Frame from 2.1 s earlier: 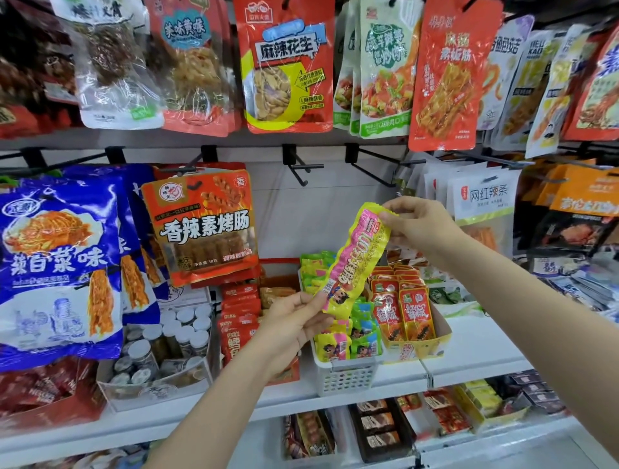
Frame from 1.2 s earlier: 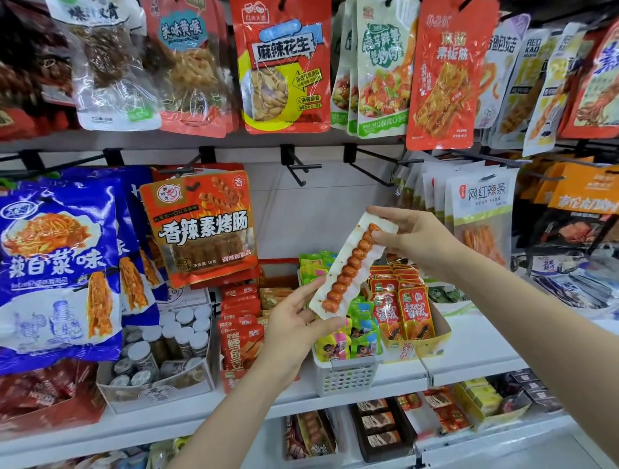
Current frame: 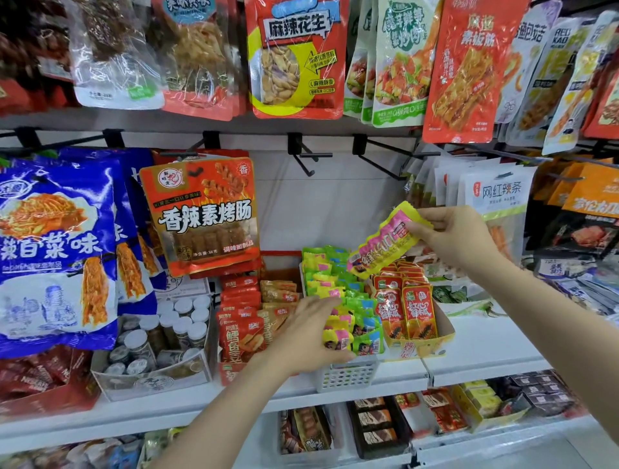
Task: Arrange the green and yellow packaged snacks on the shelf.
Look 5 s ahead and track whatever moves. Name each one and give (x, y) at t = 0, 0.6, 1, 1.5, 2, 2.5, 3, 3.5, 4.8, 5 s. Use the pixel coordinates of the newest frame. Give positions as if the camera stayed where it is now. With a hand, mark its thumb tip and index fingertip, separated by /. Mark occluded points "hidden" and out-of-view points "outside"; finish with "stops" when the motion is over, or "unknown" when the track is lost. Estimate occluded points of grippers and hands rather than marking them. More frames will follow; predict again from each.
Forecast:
yellow and pink sausage snack packet: (389, 240) (362, 262) (335, 301) (331, 315) hidden hidden hidden hidden hidden hidden
yellow and pink sausage snack packet: hidden hidden hidden (327, 294) (328, 298) (359, 255) (368, 249) (365, 255) (351, 252) (350, 254)
left hand: (354, 353)/(341, 295) (340, 348)/(340, 314) (335, 346)/(337, 314) (336, 342)/(332, 319) (335, 340)/(330, 323) (340, 343)/(335, 323) (339, 293)/(339, 286) (315, 288)/(332, 302) (320, 275)/(346, 282) (335, 296)/(340, 281)
right hand: (405, 222)/(407, 212) (380, 238)/(381, 229) (341, 292)/(346, 285) (338, 304)/(332, 305) (324, 298)/(321, 286) (367, 231)/(371, 229) (386, 189)/(385, 197) (391, 204)/(390, 205) (379, 224)/(374, 200) (372, 226)/(364, 210)

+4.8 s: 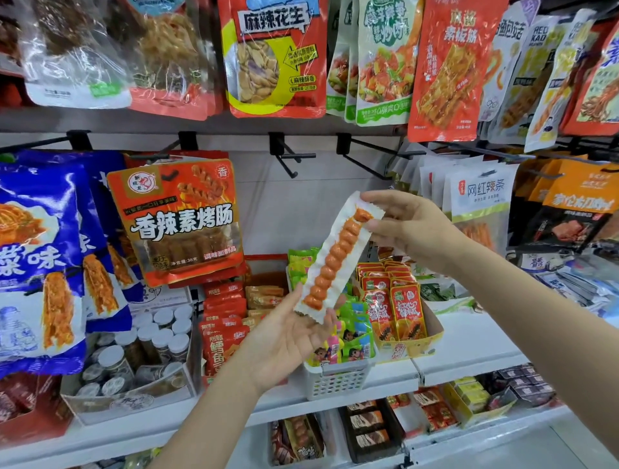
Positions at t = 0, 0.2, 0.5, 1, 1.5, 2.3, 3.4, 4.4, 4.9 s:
yellow and pink sausage snack packet: (339, 256) (337, 257) (325, 257) (345, 254) (319, 302) (317, 317) hidden hidden hidden
yellow and pink sausage snack packet: hidden hidden hidden hidden hidden hidden (317, 295) (342, 247) (346, 260)
left hand: (306, 281)/(334, 287) (323, 302)/(328, 285) (316, 297)/(305, 269) (339, 344)/(323, 296) (336, 348)/(328, 320) (334, 345)/(327, 320) (334, 343)/(321, 315) (325, 295)/(306, 273) (318, 291)/(318, 294)
right hand: (366, 226)/(360, 201) (359, 228)/(350, 212) (350, 229)/(349, 228) (362, 227)/(360, 215) (315, 294)/(316, 278) (320, 304)/(314, 303) (318, 290)/(320, 288) (364, 217)/(365, 216) (380, 218)/(383, 218)

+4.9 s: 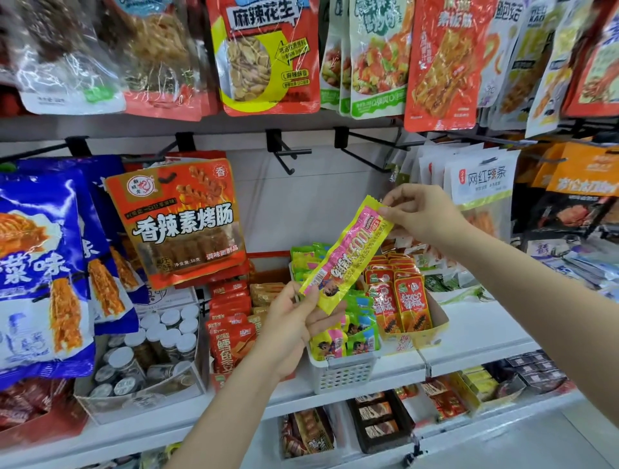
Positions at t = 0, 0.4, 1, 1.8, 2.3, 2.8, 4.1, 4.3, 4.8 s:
yellow and pink sausage snack packet: (347, 254) (342, 256) (350, 261) (347, 256) (368, 234) (332, 277) (324, 307) hidden hidden
green and blue sausage snack packet: hidden hidden hidden hidden hidden hidden hidden (327, 293) (350, 235)
left hand: (320, 287)/(321, 290) (323, 288)/(338, 285) (328, 302)/(313, 272) (316, 290)/(315, 280) (351, 340)/(330, 283) (342, 347)/(325, 307) (338, 343)/(324, 310) (339, 341)/(324, 309) (322, 292)/(304, 273)
right hand: (379, 211)/(383, 211) (375, 211)/(370, 209) (375, 232)/(366, 205) (371, 228)/(366, 230) (388, 217)/(384, 209) (336, 259)/(346, 260) (317, 297)/(316, 288) (320, 289)/(320, 286) (370, 200)/(371, 199)

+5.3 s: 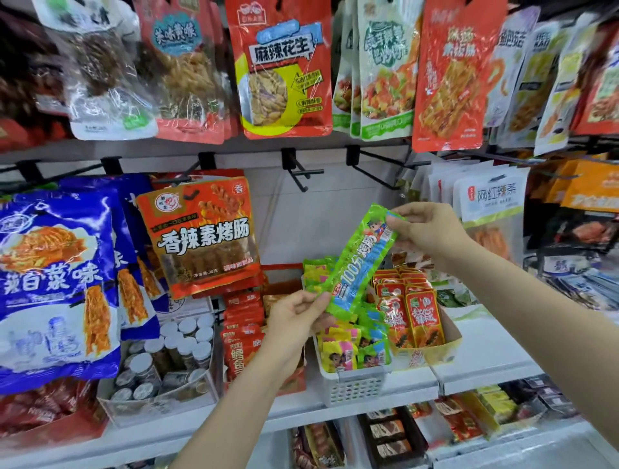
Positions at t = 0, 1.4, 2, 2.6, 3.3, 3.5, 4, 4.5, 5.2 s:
green and blue sausage snack packet: (361, 262) (361, 269) (355, 270) (378, 238) (356, 260) (338, 286) (328, 307) hidden hidden
yellow and pink sausage snack packet: hidden hidden hidden hidden hidden hidden hidden (321, 300) (361, 249)
left hand: (327, 298)/(328, 303) (340, 308)/(319, 274) (326, 306)/(321, 296) (333, 309)/(310, 285) (353, 364)/(334, 311) (349, 363)/(333, 318) (347, 360)/(332, 326) (346, 359)/(331, 320) (336, 308)/(317, 287)
right hand: (386, 220)/(388, 220) (380, 246)/(375, 230) (397, 224)/(373, 219) (399, 221)/(399, 219) (377, 242)/(376, 241) (349, 265)/(355, 272) (330, 306)/(331, 298) (325, 299)/(325, 292) (373, 215)/(376, 215)

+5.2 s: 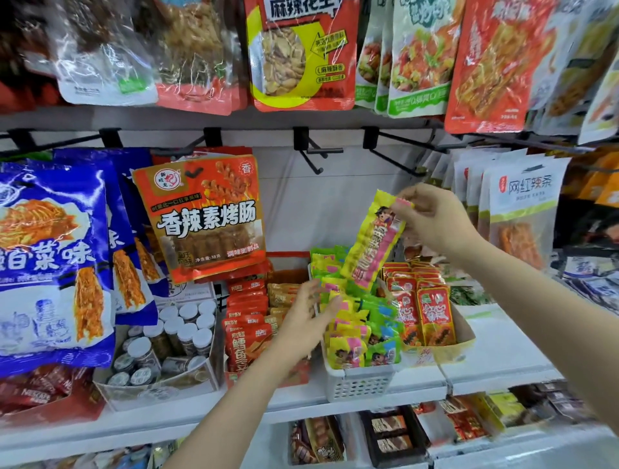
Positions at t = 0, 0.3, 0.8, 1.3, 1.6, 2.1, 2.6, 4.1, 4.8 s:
yellow and pink sausage snack packet: (376, 240) (366, 248) (359, 249) (364, 260) (360, 259) (355, 271) (392, 229) (329, 301) hidden
left hand: (346, 302)/(326, 278) (332, 294)/(336, 295) (313, 281)/(338, 288) (346, 309)/(339, 285) (341, 304)/(325, 273) (331, 300)/(330, 282) (299, 284)/(299, 270) (340, 317)/(338, 310) (339, 316)/(338, 304)
right hand: (392, 203)/(395, 204) (389, 200)/(391, 202) (387, 202)/(388, 204) (389, 202)/(376, 209) (384, 225)/(379, 206) (393, 231)/(374, 219) (410, 215)/(409, 207) (332, 303)/(331, 298) (344, 259)/(351, 256)

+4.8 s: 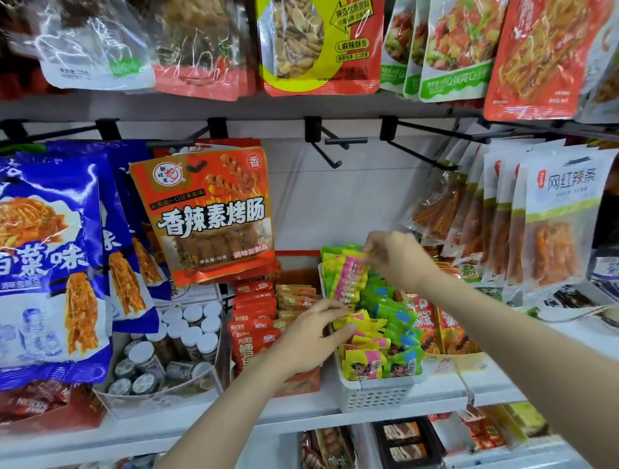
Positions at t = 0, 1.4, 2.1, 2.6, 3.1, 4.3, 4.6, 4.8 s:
yellow and pink sausage snack packet: (349, 278) (377, 259) (377, 261) (374, 262) (402, 242) (342, 286) hidden hidden
left hand: (354, 323)/(351, 309) (354, 313)/(352, 287) (337, 291)/(369, 298) (341, 300)/(323, 267) (367, 297)/(353, 275) (347, 309)/(342, 298) stops
right hand: (359, 261)/(367, 257) (426, 189)/(395, 199) (412, 221)/(400, 206) (408, 230)/(400, 230) (428, 216)/(425, 211) (341, 271)/(347, 277) (338, 286)/(335, 274) (348, 280)/(351, 274)

